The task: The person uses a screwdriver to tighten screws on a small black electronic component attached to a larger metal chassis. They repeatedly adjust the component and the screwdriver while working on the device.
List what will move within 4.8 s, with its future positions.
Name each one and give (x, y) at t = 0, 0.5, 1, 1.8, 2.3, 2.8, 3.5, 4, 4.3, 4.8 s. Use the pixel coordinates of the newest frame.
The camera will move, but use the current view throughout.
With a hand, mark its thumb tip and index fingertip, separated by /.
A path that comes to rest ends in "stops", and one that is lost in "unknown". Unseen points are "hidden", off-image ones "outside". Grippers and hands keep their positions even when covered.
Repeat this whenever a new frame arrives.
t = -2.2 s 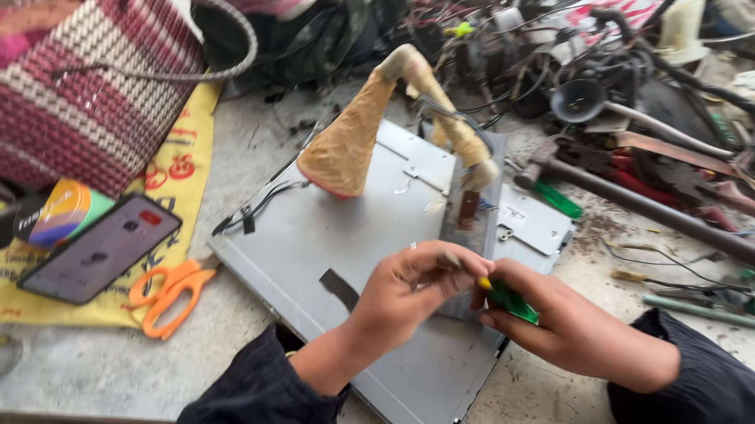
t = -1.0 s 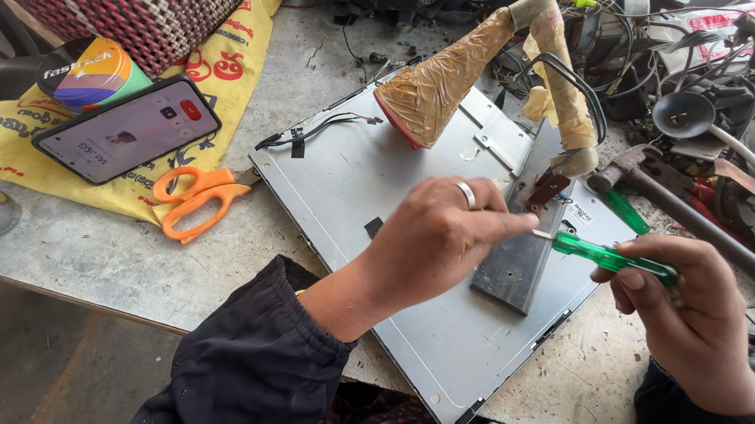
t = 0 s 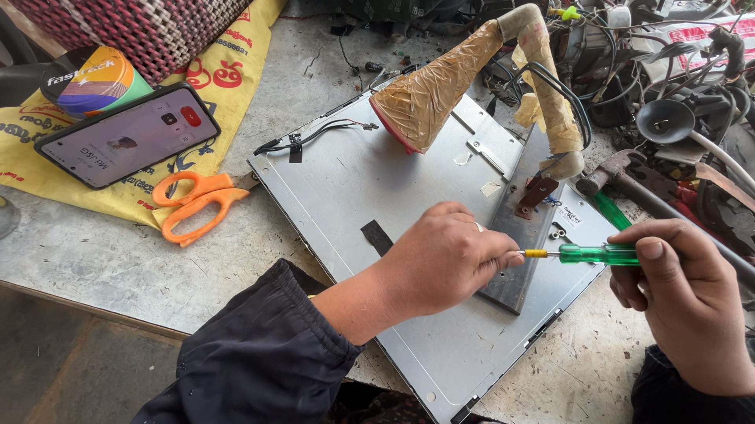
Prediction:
green-handled screwdriver: (578, 253) (593, 278) (584, 269) (597, 254) (664, 229) (623, 202) (588, 169) (585, 176) (595, 171) (606, 171)
left hand: (516, 264)/(509, 261) (527, 287)/(517, 306) (528, 284)/(521, 272) (520, 265)/(517, 251) (516, 248)/(522, 202) (502, 261)/(511, 216) (504, 238)/(515, 188) (551, 199)/(578, 173) (560, 198)/(565, 185) (578, 203)/(574, 192)
right hand: (650, 239)/(618, 240) (656, 277)/(640, 259) (627, 254)/(624, 259) (652, 235)/(633, 244) (725, 222)/(725, 226) (655, 193)/(669, 184) (582, 149)/(622, 99) (577, 178)/(605, 141) (578, 175)/(599, 145) (589, 182)/(592, 153)

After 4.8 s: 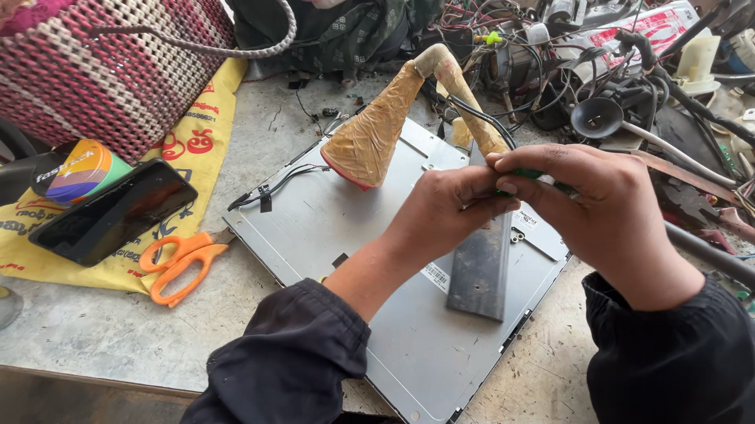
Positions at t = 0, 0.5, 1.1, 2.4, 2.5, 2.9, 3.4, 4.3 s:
green-handled screwdriver: (527, 173) (529, 172) (513, 199) (512, 202) (512, 202) (512, 204) (484, 171) hidden
left hand: (513, 206)/(509, 196) (514, 204)/(516, 186) (491, 197)/(491, 172) (514, 216)/(520, 193) (513, 212)/(518, 193) (524, 218)/(522, 192) (465, 208)/(466, 201) (462, 203)/(458, 203)
right hand: (511, 186)/(507, 161) (511, 174)/(498, 159) (544, 135)/(526, 173) (522, 130)/(506, 140) (511, 125)/(494, 117) (586, 111)/(520, 153) (437, 159)/(441, 145) (461, 115)/(467, 104)

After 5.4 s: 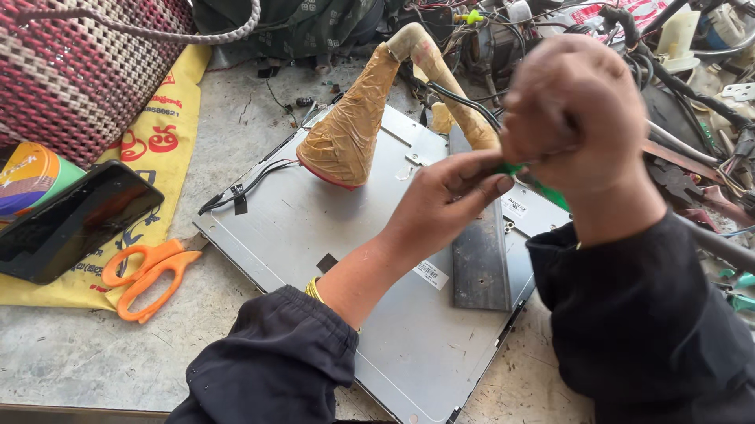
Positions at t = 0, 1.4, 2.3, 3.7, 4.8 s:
green-handled screwdriver: (511, 168) (508, 179) (493, 177) hidden (488, 185)
left hand: (506, 185)/(517, 158) (513, 194)/(513, 173) (492, 190)/(492, 173) (491, 195)/(489, 176) (487, 198)/(482, 191)
right hand: (577, 57)/(527, 95) (559, 63)/(500, 107) (512, 89)/(490, 118) (502, 90)/(490, 143) (462, 110)/(462, 127)

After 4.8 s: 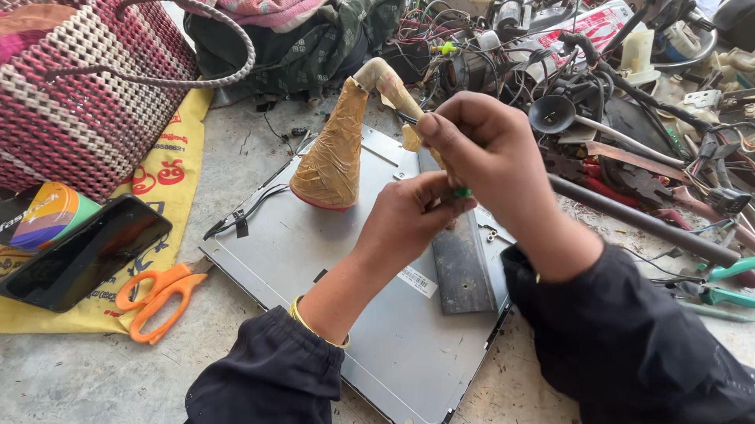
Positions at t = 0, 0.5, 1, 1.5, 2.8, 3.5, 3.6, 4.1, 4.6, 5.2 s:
green-handled screwdriver: (461, 191) (463, 182) (466, 173) hidden (467, 159) (483, 160) (476, 177) (464, 167) (453, 177) (470, 163)
left hand: (467, 205)/(463, 199) (489, 211)/(474, 196) (479, 195)/(470, 182) (476, 203)/(476, 185) (463, 203)/(453, 189) (480, 204)/(456, 189) (489, 208)/(460, 188) (475, 202)/(469, 169) (470, 207)/(466, 182) (475, 200)/(473, 172)
right hand: (431, 126)/(434, 141) (507, 121)/(469, 174) (454, 100)/(449, 115) (508, 111)/(490, 157) (416, 149)/(421, 141) (421, 152)/(448, 132) (451, 152)/(484, 141) (460, 180)/(459, 144) (450, 191)/(452, 153) (461, 177)/(464, 141)

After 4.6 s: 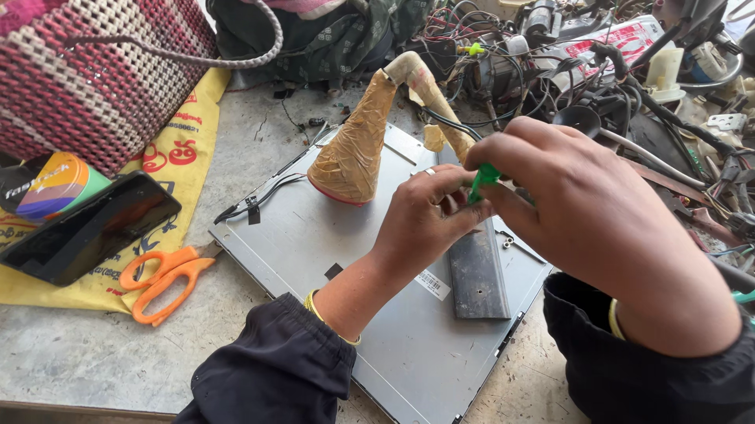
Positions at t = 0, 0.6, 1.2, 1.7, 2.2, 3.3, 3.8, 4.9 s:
green-handled screwdriver: (483, 181) (499, 169) (464, 145) (451, 142) (456, 155) (460, 175) hidden hidden
tape-wrapped desk lamp with dark flat base: (455, 132) (455, 132) (455, 132) (455, 132) (455, 132) (455, 132) (421, 111) (443, 133)
left hand: (492, 213)/(490, 187) (498, 207)/(497, 178) (472, 170)/(470, 150) (459, 162)/(455, 145) (463, 175)/(456, 157) (468, 194)/(452, 181) (460, 204)/(449, 188) (479, 211)/(474, 201)
right hand: (478, 196)/(484, 156) (489, 182)/(495, 146) (503, 184)/(525, 148) (467, 252)/(470, 233) (540, 234)/(545, 220) (510, 192)/(515, 171) (423, 128)/(413, 168) (463, 169)/(459, 194)

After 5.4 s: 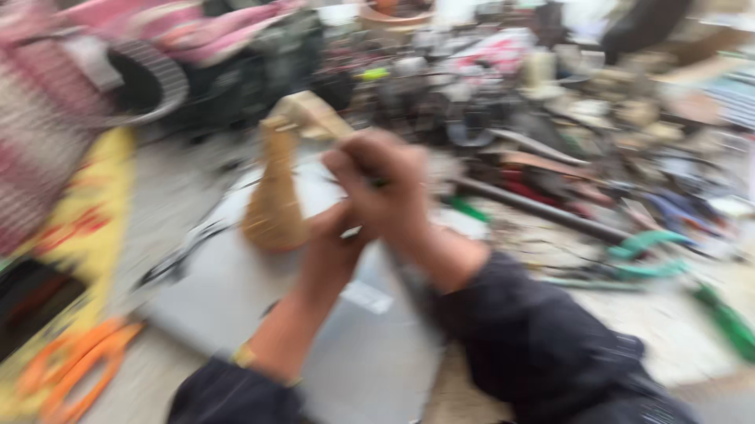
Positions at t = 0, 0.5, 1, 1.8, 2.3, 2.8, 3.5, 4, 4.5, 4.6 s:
green-handled screwdriver: hidden hidden hidden (362, 177) hidden hidden hidden hidden (364, 192) (367, 212)
tape-wrapped desk lamp with dark flat base: (339, 130) (372, 151) (375, 146) (343, 123) (383, 151) (385, 147) (347, 136) (329, 146) (318, 146) (314, 143)
left hand: (377, 224)/(376, 207) (355, 221)/(343, 196) (362, 217)/(350, 197) (362, 218)/(359, 205) (360, 222)/(362, 200) (362, 219)/(365, 183) (389, 212)/(388, 201) (409, 210)/(396, 195) (385, 201)/(375, 180) (393, 208)/(377, 184)
right hand: (330, 158)/(342, 156) (282, 211)/(280, 211) (288, 201)/(298, 195) (304, 167)/(302, 176) (261, 222)/(260, 234) (278, 203)/(284, 198) (364, 153)/(364, 180) (361, 167)/(356, 184) (318, 174)/(323, 174) (338, 152)/(339, 167)

